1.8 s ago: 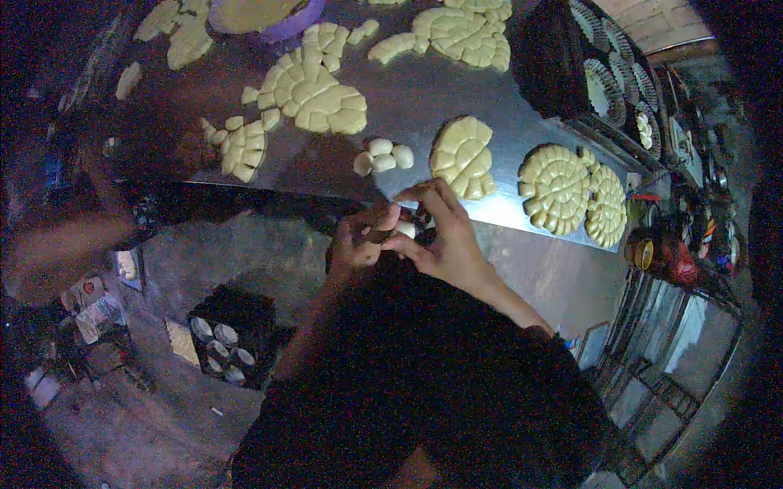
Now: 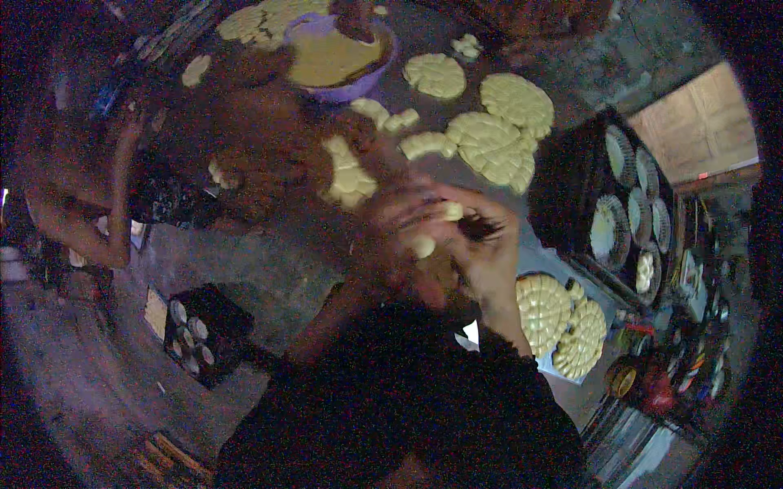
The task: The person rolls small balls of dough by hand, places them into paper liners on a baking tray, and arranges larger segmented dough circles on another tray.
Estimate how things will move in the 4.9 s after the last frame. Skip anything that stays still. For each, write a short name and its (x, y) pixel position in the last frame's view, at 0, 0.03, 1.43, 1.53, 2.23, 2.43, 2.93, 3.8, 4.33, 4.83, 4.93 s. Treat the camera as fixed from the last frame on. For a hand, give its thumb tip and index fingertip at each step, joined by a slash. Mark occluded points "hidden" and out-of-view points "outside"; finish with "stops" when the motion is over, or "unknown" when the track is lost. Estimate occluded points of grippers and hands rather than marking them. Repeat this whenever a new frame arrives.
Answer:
small filled dough ball: (436, 230) (435, 229) (398, 183) (421, 215) (472, 377) (478, 379) (376, 299) hidden hidden hidden hidden
cluster of dough balls: (373, 243) (373, 243) (373, 243) (373, 243) (373, 243) (373, 243) (373, 243) (374, 218) (603, 216) (600, 225) (600, 225)
partial segmented dough circle: (445, 261) (445, 261) (445, 261) (445, 261) (445, 261) (445, 261) (445, 261) (445, 261) (445, 261) (427, 268) (440, 266)
left hand: (431, 270)/(425, 190) (423, 277)/(423, 195) (363, 191)/(386, 164) (411, 247)/(423, 198) (478, 368)/(491, 345) (472, 364)/(488, 348) (378, 297)/(381, 280) (319, 205)/(322, 193) (375, 216)/(375, 205) (433, 242)/(439, 226) (433, 252)/(438, 233)
right hand: (425, 237)/(433, 186) (405, 238)/(411, 179) (412, 217)/(412, 165) (435, 251)/(435, 212) (487, 381)/(491, 380) (478, 395)/(503, 370) (367, 319)/(384, 297) (362, 234)/(373, 212) (617, 202)/(596, 198) (489, 276)/(499, 261) (457, 290)/(473, 271)

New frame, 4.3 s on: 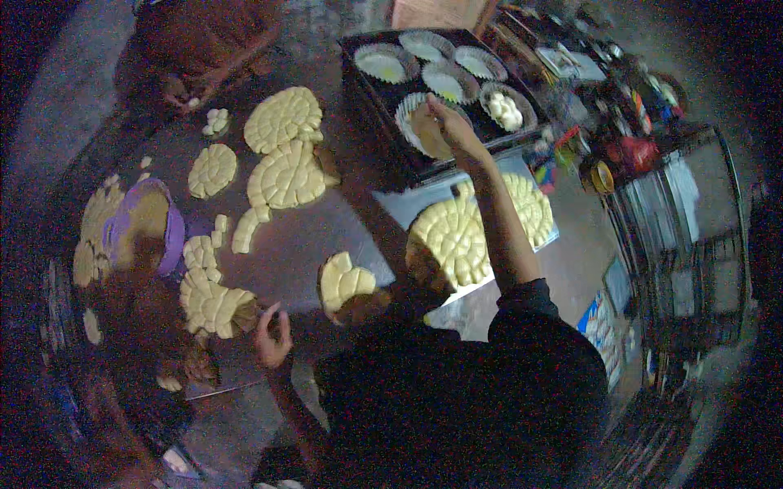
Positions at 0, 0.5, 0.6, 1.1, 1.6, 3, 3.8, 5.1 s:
partial segmented dough circle: (350, 289) (355, 308) (357, 302) (290, 276) (297, 278) (300, 297) stops
small filled dough ball: hidden hidden hidden hidden hidden (177, 322) (193, 347) (333, 389)
left hand: (285, 315)/(279, 306) (346, 278)/(338, 262) (353, 286)/(343, 268) (299, 278)/(295, 266) (314, 311)/(309, 285) (211, 338)/(213, 321) (180, 361)/(189, 334) (311, 378)/(312, 355)
right hand: (434, 95)/(417, 109) (402, 263)/(397, 245) (393, 297)/(387, 274) (342, 283)/(337, 269) (371, 292)/(371, 279) (174, 320)/(163, 304) (189, 346)/(178, 327) (343, 413)/(316, 401)

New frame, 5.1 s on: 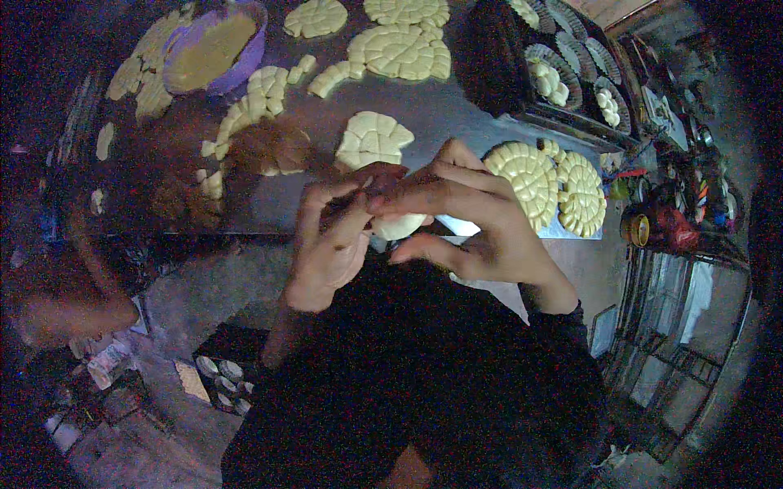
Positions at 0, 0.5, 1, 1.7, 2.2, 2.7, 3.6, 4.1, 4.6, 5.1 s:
small filled dough ball: (398, 221) (339, 197) (366, 214) stops
small filled dough ball: hidden hidden (399, 130) (298, 207) (215, 83) (203, 100) (450, 233) (399, 233) (344, 169) (356, 199)
left hand: (375, 201)/(388, 176) (306, 180)/(315, 167) (393, 156)/(392, 113) (357, 200)/(343, 158) (254, 143)/(252, 133) (222, 123)/(247, 106) (414, 198)/(425, 182) (386, 211)/(398, 183) (339, 175)/(336, 165) (351, 213)/(353, 203)
right hand: (402, 251)/(389, 212) (348, 193)/(356, 182) (392, 138)/(396, 134) (320, 206)/(307, 143) (220, 74)/(226, 76) (229, 79)/(230, 62) (453, 232)/(442, 219) (410, 246)/(400, 200) (356, 205)/(360, 174) (363, 219)/(367, 191)

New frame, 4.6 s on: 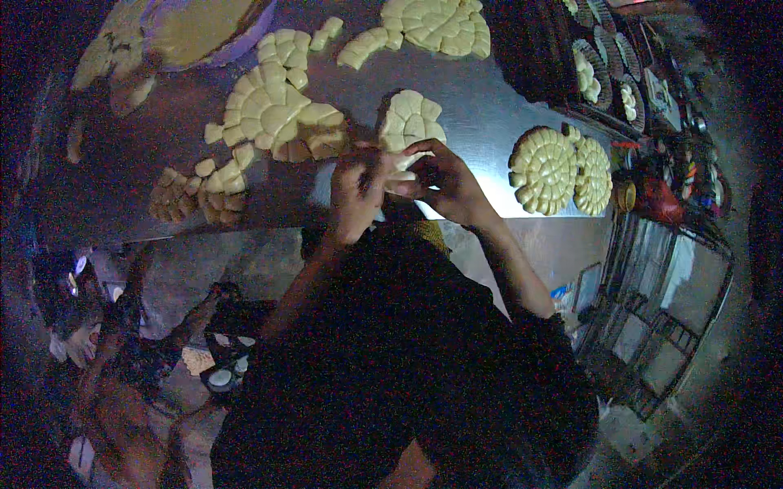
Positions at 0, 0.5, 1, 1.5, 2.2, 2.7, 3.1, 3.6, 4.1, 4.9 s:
small filled dough ball: (403, 167) (393, 186) (410, 188) stops
small filled dough ball: hidden hidden (407, 103) (348, 72) (277, 44) (313, 109) (444, 178) (496, 271) (422, 211) (424, 198)
left hand: (386, 167)/(382, 155) (380, 195)/(378, 184) (395, 136)/(394, 102) (490, 286)/(505, 218) (217, 123)/(245, 102) (256, 124)/(290, 101) (447, 211)/(445, 163) (485, 249)/(493, 235) (398, 201)/(421, 174) (402, 203)/(402, 161)
right hand: (403, 197)/(406, 165) (397, 205)/(402, 175) (408, 114)/(414, 104) (454, 180)/(439, 125) (292, 30)/(279, 21) (322, 90)/(315, 68) (475, 205)/(473, 193) (526, 291)/(534, 286) (432, 245)/(432, 199) (426, 209)/(434, 204)

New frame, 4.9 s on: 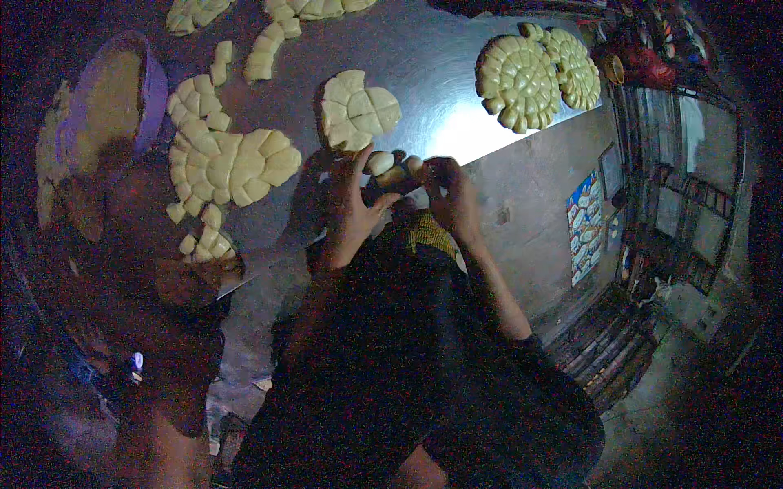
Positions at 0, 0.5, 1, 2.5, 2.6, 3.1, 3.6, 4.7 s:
small filled dough ball: hidden (329, 94) (434, 42) (241, 207) (275, 201) (498, 220) (536, 274) (379, 190)
left hand: (392, 187)/(373, 148) (357, 134)/(316, 101) (375, 106)/(341, 86) (205, 248)/(218, 193) (230, 244)/(245, 186) (488, 230)/(489, 197) (542, 277)/(551, 257) (370, 185)/(362, 176)
right hand: (420, 180)/(427, 170) (350, 99)/(349, 78) (441, 38)/(439, 15) (220, 198)/(202, 176) (309, 198)/(262, 158) (523, 235)/(530, 234) (550, 270)/(558, 274) (388, 129)/(369, 117)

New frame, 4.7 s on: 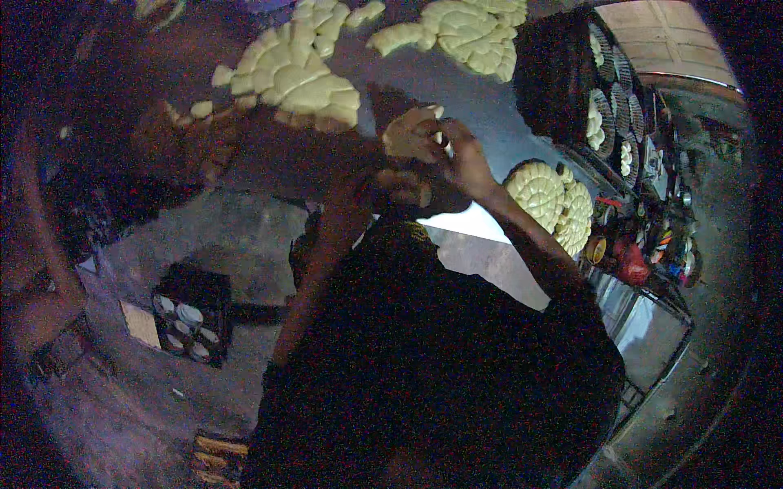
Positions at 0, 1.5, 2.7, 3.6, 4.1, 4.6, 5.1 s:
small filled dough ball: (438, 126) (263, 101) (420, 70) (525, 367) (395, 264) (388, 198) (385, 208)
left hand: (375, 183)/(373, 173) (330, 97)/(280, 57) (379, 102)/(392, 68) (504, 340)/(519, 316) (375, 247)/(389, 255) (372, 180)/(376, 169) (381, 165)/(381, 150)
right hand: (427, 149)/(421, 130) (301, 83)/(304, 13) (437, 124)/(435, 55) (523, 329)/(534, 326) (388, 277)/(403, 247) (392, 206)/(402, 202) (416, 117)/(428, 103)

